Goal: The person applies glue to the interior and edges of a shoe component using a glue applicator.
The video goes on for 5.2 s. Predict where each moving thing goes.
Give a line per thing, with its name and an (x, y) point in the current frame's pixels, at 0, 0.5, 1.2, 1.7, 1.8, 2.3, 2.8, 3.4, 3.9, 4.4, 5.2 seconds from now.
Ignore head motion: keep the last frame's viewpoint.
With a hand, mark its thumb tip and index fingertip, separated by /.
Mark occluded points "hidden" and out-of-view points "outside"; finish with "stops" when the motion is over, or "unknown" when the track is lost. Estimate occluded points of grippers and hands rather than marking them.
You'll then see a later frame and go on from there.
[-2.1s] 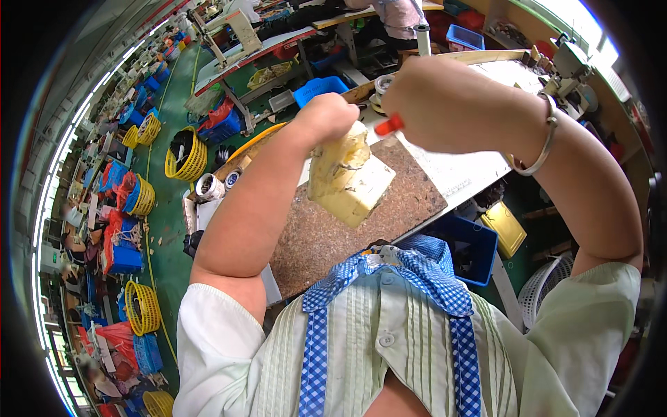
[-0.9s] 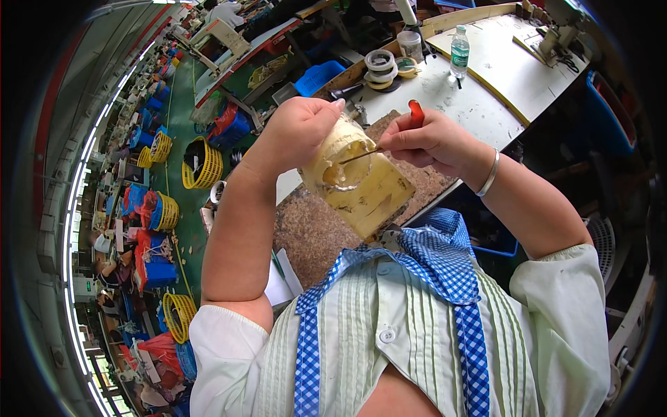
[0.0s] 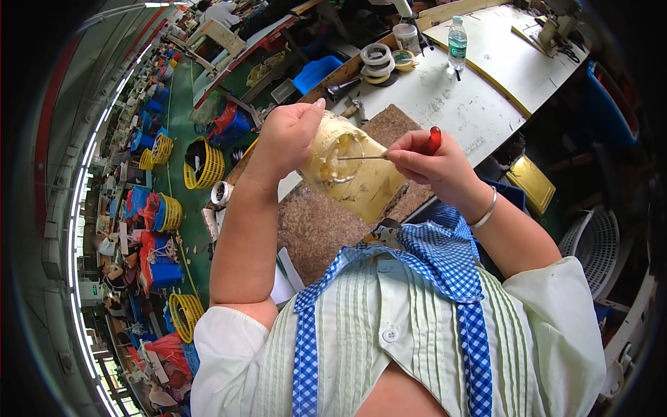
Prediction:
yellowed plastic glue pot: (352, 171) (358, 175) (360, 183) (357, 188) (358, 188) (368, 190) (366, 190) (369, 196) (373, 194) (347, 185) (275, 221)
red-handled screwdriver: (412, 150) (400, 141) (398, 141) (371, 161) (371, 143) (399, 152) (411, 151) (404, 161) (406, 153) (493, 147) (497, 233)
left hand: (318, 102)/(324, 129) (324, 105)/(329, 133) (324, 109)/(337, 132) (328, 118)/(336, 142) (331, 119)/(339, 144) (345, 127)/(345, 155) (344, 127)/(345, 153) (343, 134)/(345, 158) (358, 133)/(358, 159) (327, 135)/(325, 153) (246, 180)/(257, 181)
right hand: (394, 156)/(391, 158) (384, 151)/(385, 157) (394, 146)/(388, 143) (384, 155)/(379, 148) (374, 154)/(373, 145) (391, 158)/(389, 163) (403, 160)/(403, 163) (392, 169)/(391, 172) (400, 165)/(400, 165) (491, 145)/(486, 148) (499, 232)/(501, 234)

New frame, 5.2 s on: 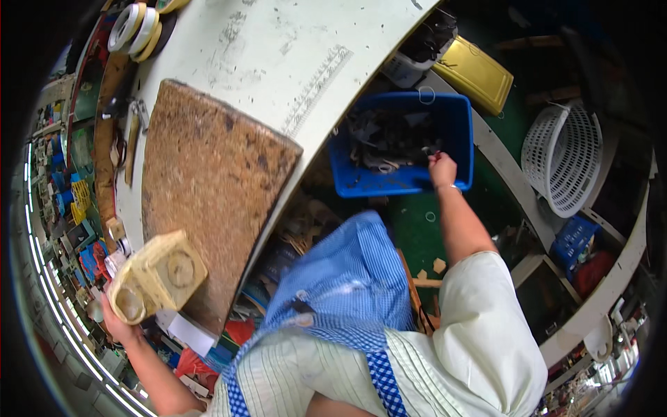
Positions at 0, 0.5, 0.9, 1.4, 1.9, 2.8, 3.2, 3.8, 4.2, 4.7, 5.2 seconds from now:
yellowed plastic glue pot: (158, 277) (164, 268) (155, 279) (155, 279) (155, 279) (155, 279) (155, 279) (155, 279) (155, 279) (153, 268) (156, 344)
red-handled screwdriver: (435, 155) (443, 155) (399, 159) (391, 155) (436, 163) (428, 240) (517, 252) (342, 225) (328, 176) (238, 217) hidden
grey fabric scrap: hidden hidden hidden hidden (393, 157) (405, 181) (436, 204) (172, 196) (134, 296) stops
left hand: (104, 291)/(113, 278) (102, 296)/(112, 279) (209, 335)/(193, 323) (357, 160)/(359, 163) (376, 161)/(376, 160) (378, 186)/(381, 182) (389, 199)/(391, 179) (197, 183)/(210, 178) (186, 301)/(171, 300) (116, 280)/(117, 268) (75, 343)/(77, 332)
right hand: (436, 154)/(441, 156) (444, 151)/(443, 156) (396, 160)/(400, 156) (390, 158)/(396, 157) (432, 163)/(431, 164) (406, 237)/(402, 233) (493, 246)/(486, 240) (327, 228)/(327, 229) (299, 186)/(305, 184) (238, 227)/(239, 213) unknown

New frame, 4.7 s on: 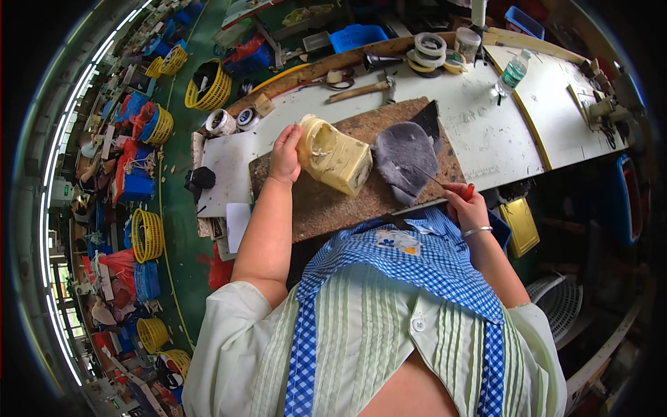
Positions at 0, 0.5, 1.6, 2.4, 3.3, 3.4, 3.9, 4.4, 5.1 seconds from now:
yellowed plastic glue pot: (333, 155) (331, 184) (367, 175) (381, 188) (362, 204) (359, 204) (342, 184) (326, 184) (323, 188)
red-handled screwdriver: (448, 188) (424, 134) (399, 154) (326, 78) (387, 80) (379, 80) (410, 62) (406, 211) (414, 41)
left hand: (295, 124)/(303, 122) (260, 83)/(290, 89) (302, 57)/(329, 80) (338, 89)/(353, 88) (334, 78)/(344, 111) (330, 81)/(341, 116) (301, 61)/(324, 85) (248, 64)/(283, 95) (253, 76)/(278, 111)
right hand: (447, 191)/(446, 187) (428, 129)/(416, 118) (393, 116)/(361, 105) (337, 69)/(327, 61) (401, 89)/(405, 80) (387, 91)/(392, 82) (416, 72)/(423, 58) (466, 191)/(419, 125) (397, 87)/(405, 87)

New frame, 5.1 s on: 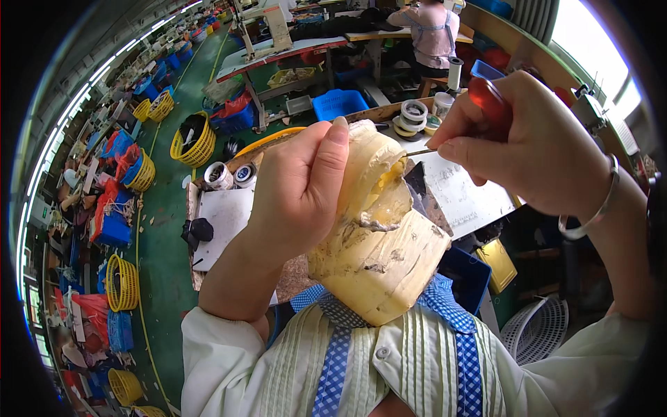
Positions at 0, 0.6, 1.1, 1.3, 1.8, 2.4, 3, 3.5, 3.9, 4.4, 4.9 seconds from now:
yellowed plastic glue pot: (375, 229) (385, 239) (395, 255) (392, 254) (394, 242) (391, 232) (381, 224) (385, 224) (374, 217) (343, 192) (309, 211)
red-handled screwdriver: (464, 127) (487, 207) (492, 159) (489, 162) (521, 194) (483, 153) (466, 155) (455, 183) (493, 186) (520, 174) (440, 240)
left hand: (342, 130)/(346, 164) (400, 118)/(385, 143) (424, 133)/(407, 158) (416, 132)/(398, 153) (405, 126)/(392, 150) (365, 132)/(363, 159) (330, 133)/(350, 163) (329, 148)/(344, 158) (294, 144)/(338, 158) (293, 139)/(305, 142) (278, 195)/(274, 190)
right hand: (455, 155)/(455, 154) (503, 188)/(493, 175) (492, 149)/(479, 146) (484, 166)/(477, 165) (520, 184)/(502, 174) (472, 160)/(467, 156) (453, 168)/(452, 171) (448, 189)/(438, 191) (492, 195)/(477, 180) (515, 178)/(504, 178) (438, 233)/(434, 235)

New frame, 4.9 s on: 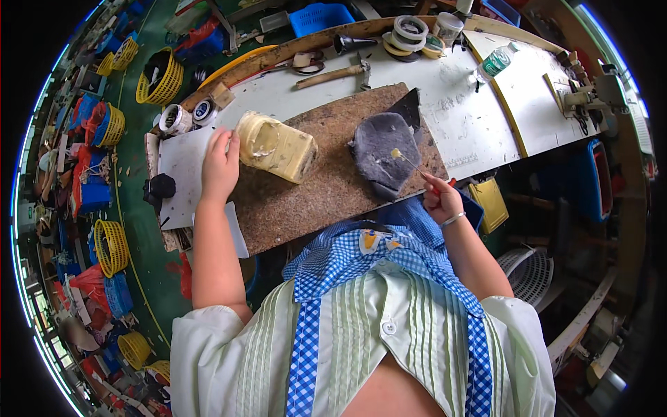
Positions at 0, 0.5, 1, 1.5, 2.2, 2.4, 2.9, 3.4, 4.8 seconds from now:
yellowed plastic glue pot: (276, 147) (277, 147) (277, 147) (278, 154) (298, 205) (298, 215) (305, 240) (308, 222) (354, 215)
red-handled screwdriver: (432, 182) (408, 190) (467, 204) (399, 184) (368, 139) (352, 54) (344, 65) (410, 212) (403, 76)
left hand: (235, 137)/(231, 130) (367, 194)/(368, 177) (357, 179)/(352, 152) (266, 132)/(246, 126) (215, 64)/(273, 78) (226, 61)/(286, 76) (263, 54)/(325, 72) (266, 43)/(327, 57) (295, 35)/(346, 58)
right hand: (430, 174)/(426, 175) (409, 198)/(411, 193) (459, 207)/(464, 205) (397, 188)/(395, 178) (365, 122)/(346, 111) (331, 76)/(326, 57) (349, 109)/(364, 83) (426, 166)/(397, 180) (394, 99)/(380, 81)

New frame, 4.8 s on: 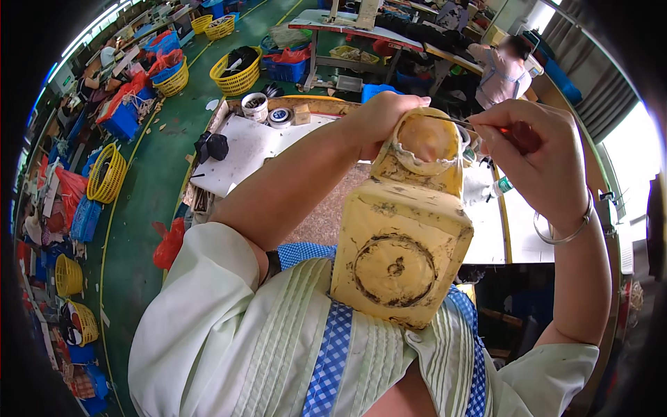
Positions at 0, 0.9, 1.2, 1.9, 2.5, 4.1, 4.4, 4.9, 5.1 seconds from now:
yellowed plastic glue pot: (404, 221) (403, 212) (400, 214) (394, 207) (385, 209) (386, 201) (388, 198) stops
red-handled screwdriver: (490, 129) (502, 125) (474, 123) (514, 150) (458, 166) (500, 164) (475, 175) (462, 191) (511, 175)
left hand: (431, 100)/(444, 126) (412, 89)/(425, 117) (424, 89)/(432, 116) (418, 75)/(431, 106) (414, 78)/(425, 108) (417, 67)/(443, 101) (417, 57)/(446, 92) (416, 61)/(445, 95) (413, 57)/(442, 90)
right hand: (485, 135)/(483, 129) (484, 137)/(470, 134) (476, 128)/(469, 124) (513, 152)/(505, 142) (469, 166)/(459, 149) (498, 152)/(491, 139) (498, 164)/(487, 156) (485, 180)/(477, 165) (513, 156)/(508, 136)

